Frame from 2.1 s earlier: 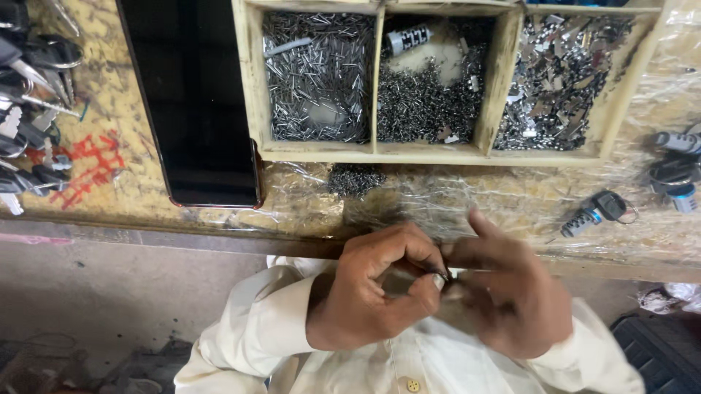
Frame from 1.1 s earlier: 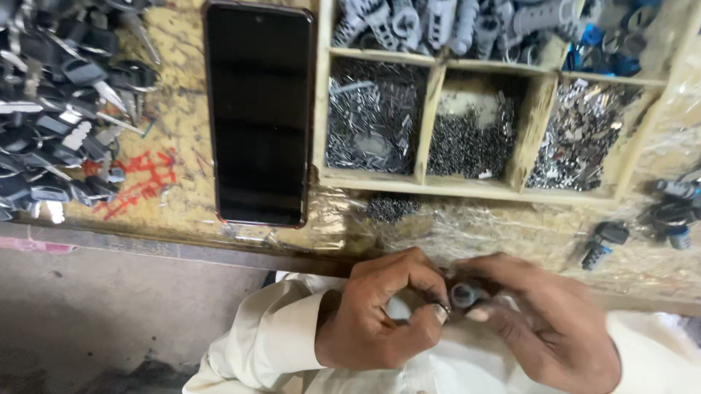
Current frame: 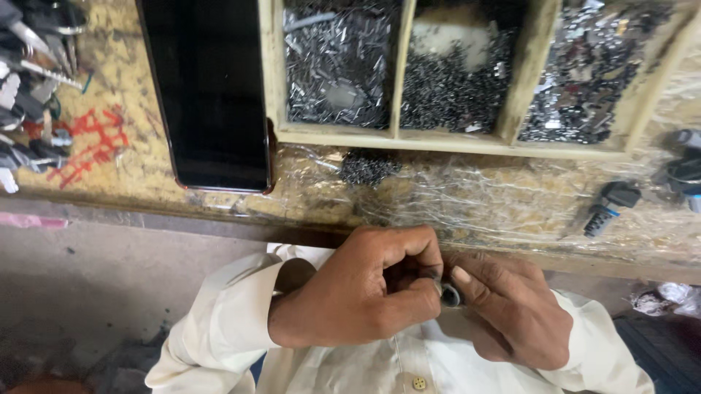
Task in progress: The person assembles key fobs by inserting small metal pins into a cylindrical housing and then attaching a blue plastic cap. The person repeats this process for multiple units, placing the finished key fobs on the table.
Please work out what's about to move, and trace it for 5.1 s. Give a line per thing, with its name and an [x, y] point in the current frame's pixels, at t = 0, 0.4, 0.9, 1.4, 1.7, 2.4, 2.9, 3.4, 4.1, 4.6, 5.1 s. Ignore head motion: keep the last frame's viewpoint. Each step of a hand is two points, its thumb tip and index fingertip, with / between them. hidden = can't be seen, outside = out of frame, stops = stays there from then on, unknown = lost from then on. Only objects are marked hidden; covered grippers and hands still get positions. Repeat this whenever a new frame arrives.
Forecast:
grey slotted cylinder housing: [450, 295] [447, 297] [443, 299] [444, 296] [423, 256] [425, 282] [453, 314] [418, 285] [420, 256] [426, 267] hidden
blue cap: hidden outside outside [573, 241] [465, 255] [435, 282] [473, 315] [438, 291] [435, 258] [437, 266] hidden
black keys on ring with lock cylinder: [611, 206] [611, 206] [611, 206] [611, 206] [611, 206] [611, 206] [611, 206] [611, 206] [546, 212] [491, 257] hidden
left hand: [436, 300]/[424, 292] [454, 291]/[459, 258] [434, 299]/[429, 293] [430, 295]/[432, 282] [422, 264]/[413, 260] [421, 287]/[419, 237] [458, 319]/[462, 301] [425, 298]/[429, 276] [433, 274]/[434, 246] [421, 285]/[425, 248] [440, 323]/[388, 170]
right hand: [471, 302]/[460, 263] [465, 303]/[468, 269] outside [568, 243]/[569, 217] [468, 268]/[474, 221] [435, 292]/[440, 274] [520, 294]/[549, 265] [556, 247]/[584, 215] [550, 259]/[554, 243] [461, 289]/[479, 261] [594, 81]/[591, 13]

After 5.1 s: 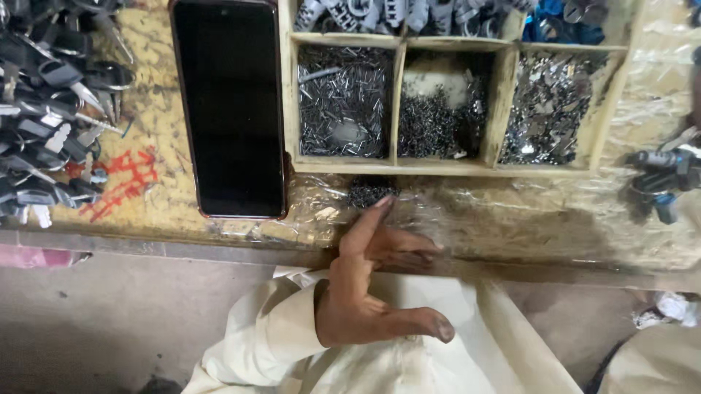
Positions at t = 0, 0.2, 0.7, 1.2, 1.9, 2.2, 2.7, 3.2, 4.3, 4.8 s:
small metal wafers with springs: hidden hidden [549, 150] [455, 331] [402, 304] [415, 304] [447, 297] [449, 303] [447, 306] [450, 297]
left hand: [443, 338]/[386, 196] [445, 328]/[409, 213] [438, 322]/[426, 257] [452, 347]/[443, 336] [399, 303]/[392, 295] [399, 309]/[407, 302] [430, 298]/[426, 289] [436, 307]/[435, 304] [431, 308]/[436, 299] [437, 300]/[439, 292]
right hand: [556, 115]/[544, 63] [563, 180]/[538, 140] [568, 178]/[568, 166] [467, 346]/[472, 342] [442, 227]/[447, 221] [444, 209]/[447, 197] [464, 302]/[469, 292] [467, 301]/[465, 295] [488, 299]/[497, 310] [456, 296]/[473, 301]

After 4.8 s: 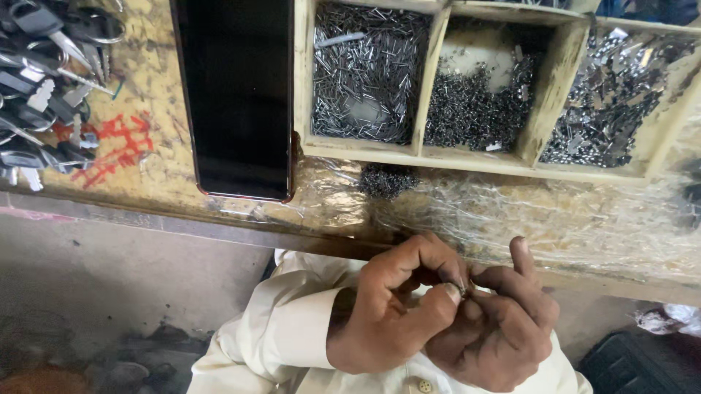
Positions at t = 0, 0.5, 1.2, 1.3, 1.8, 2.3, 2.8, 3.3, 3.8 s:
small metal wafers with springs: [461, 291] [467, 294] [465, 300] [467, 302] [462, 297] [456, 290] [453, 281] [451, 278] [456, 299]
grey slotted cylinder housing: hidden hidden hidden hidden hidden hidden hidden [543, 251] [470, 286]
left hand: [448, 294]/[451, 286] [453, 295]/[458, 292] [454, 304]/[458, 295] [453, 306]/[458, 296] [453, 302]/[456, 292] [443, 293]/[444, 290] [442, 286]/[449, 277] [437, 286]/[443, 276] [435, 301]/[437, 298]
right hand: [468, 290]/[485, 297] [467, 294]/[483, 301] [466, 302]/[478, 305] [466, 304]/[483, 310] [467, 300]/[489, 299] [460, 294]/[478, 282] [531, 167]/[585, 83] [511, 225]/[513, 213] [479, 289]/[486, 266]

